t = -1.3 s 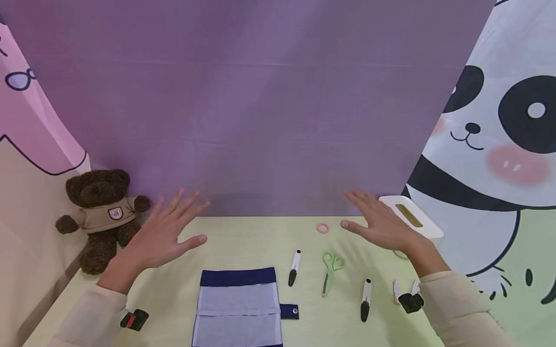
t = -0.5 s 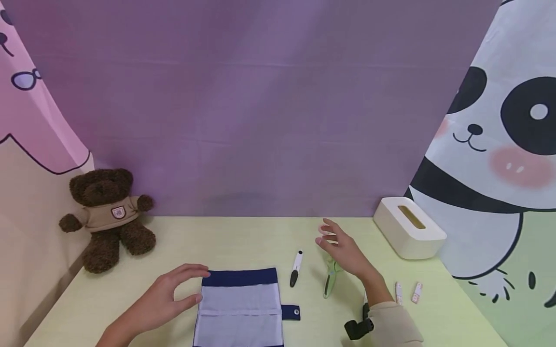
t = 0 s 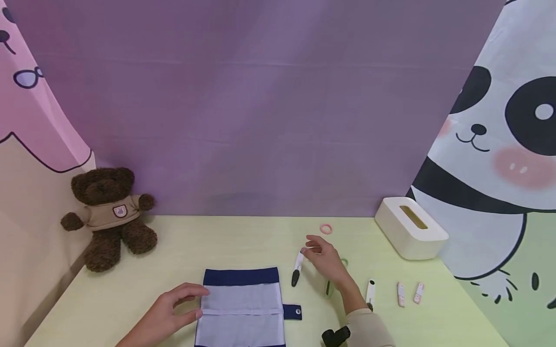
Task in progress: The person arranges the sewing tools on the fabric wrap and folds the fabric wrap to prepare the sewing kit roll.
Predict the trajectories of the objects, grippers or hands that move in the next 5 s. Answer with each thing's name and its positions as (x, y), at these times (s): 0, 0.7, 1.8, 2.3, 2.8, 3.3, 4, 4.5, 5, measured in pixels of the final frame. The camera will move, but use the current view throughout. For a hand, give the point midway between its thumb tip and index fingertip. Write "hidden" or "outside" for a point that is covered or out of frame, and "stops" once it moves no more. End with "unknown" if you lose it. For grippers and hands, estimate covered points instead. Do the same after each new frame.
white thread snips with black cap: (298, 268) (297, 269) (301, 267) (298, 257) (265, 262) (230, 276) (218, 283) (216, 286) (212, 299)
left hand: (222, 296) (221, 309) stops
right hand: (315, 241) (310, 248) (310, 249) (308, 239) (277, 241) (243, 252) (232, 260) (229, 264) (226, 275)

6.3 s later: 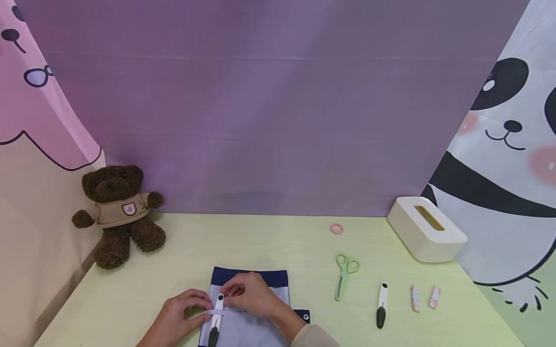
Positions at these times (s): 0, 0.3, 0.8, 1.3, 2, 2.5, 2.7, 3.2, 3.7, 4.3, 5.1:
green scissors: (344, 275) (344, 275) (344, 275) (344, 275) (344, 275) (344, 275) (346, 275) (344, 270) (330, 264) (294, 259) (243, 271)
right hand: (235, 293) (234, 293) (256, 283) (332, 250) (363, 252) (358, 261) (357, 262) (357, 256) (343, 246) (309, 241) (261, 252)

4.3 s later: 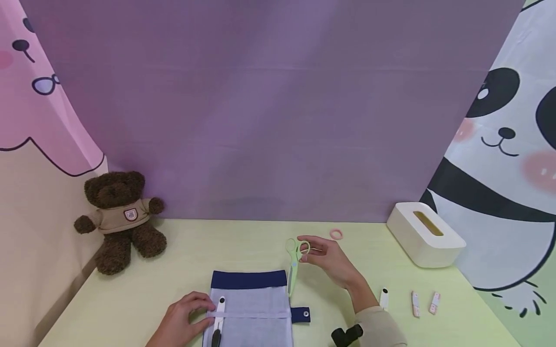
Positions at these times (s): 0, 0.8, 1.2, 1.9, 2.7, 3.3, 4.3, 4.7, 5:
green scissors: (295, 264) (245, 276) (239, 286) (236, 299) (234, 308) stops
left hand: (230, 311) (231, 310) (230, 311) (230, 310) (230, 310) (230, 311) (232, 310) (237, 341) (236, 343)
right hand: (309, 246) (262, 258) (257, 267) (253, 277) (253, 285) stops

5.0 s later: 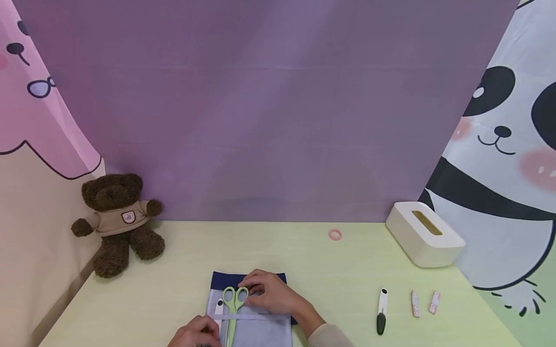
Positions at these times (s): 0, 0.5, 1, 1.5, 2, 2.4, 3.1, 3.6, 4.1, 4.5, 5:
left hand: (235, 345) (235, 346) (234, 346) (235, 345) (234, 336) (226, 310) (226, 313) (229, 306) stops
right hand: (253, 290) (253, 290) (253, 290) (253, 294) (252, 297) (251, 296) (252, 296) (255, 291) (301, 267) (364, 270) (388, 282)

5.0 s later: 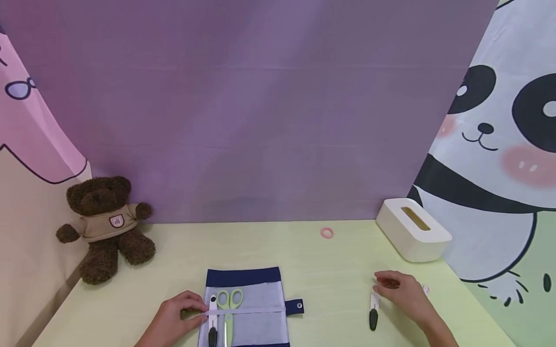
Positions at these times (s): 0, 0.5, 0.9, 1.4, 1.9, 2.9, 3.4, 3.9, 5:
white thread snips with black cap: (374, 307) (373, 305) (371, 303) (367, 299) (326, 283) (257, 278) (251, 283) (249, 290) (247, 302)
right hand: (380, 277) (376, 280) (374, 280) (368, 272) (332, 257) (269, 253) (263, 259) (261, 265) (258, 277)

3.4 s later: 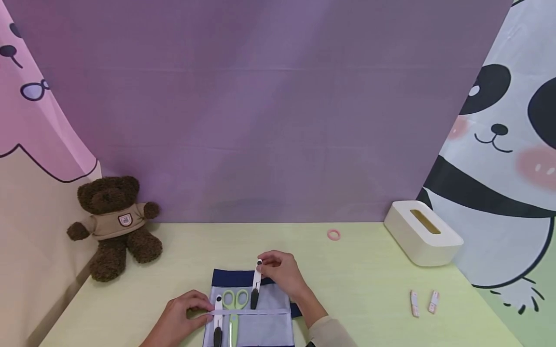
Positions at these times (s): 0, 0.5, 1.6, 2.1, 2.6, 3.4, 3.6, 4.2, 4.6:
white thread snips with black cap: (256, 284) (254, 291) (253, 303) (252, 308) (252, 314) (252, 319) stops
right hand: (269, 260) (266, 266) (263, 278) (263, 283) (262, 288) (261, 292) (263, 288) (343, 259) (405, 263)

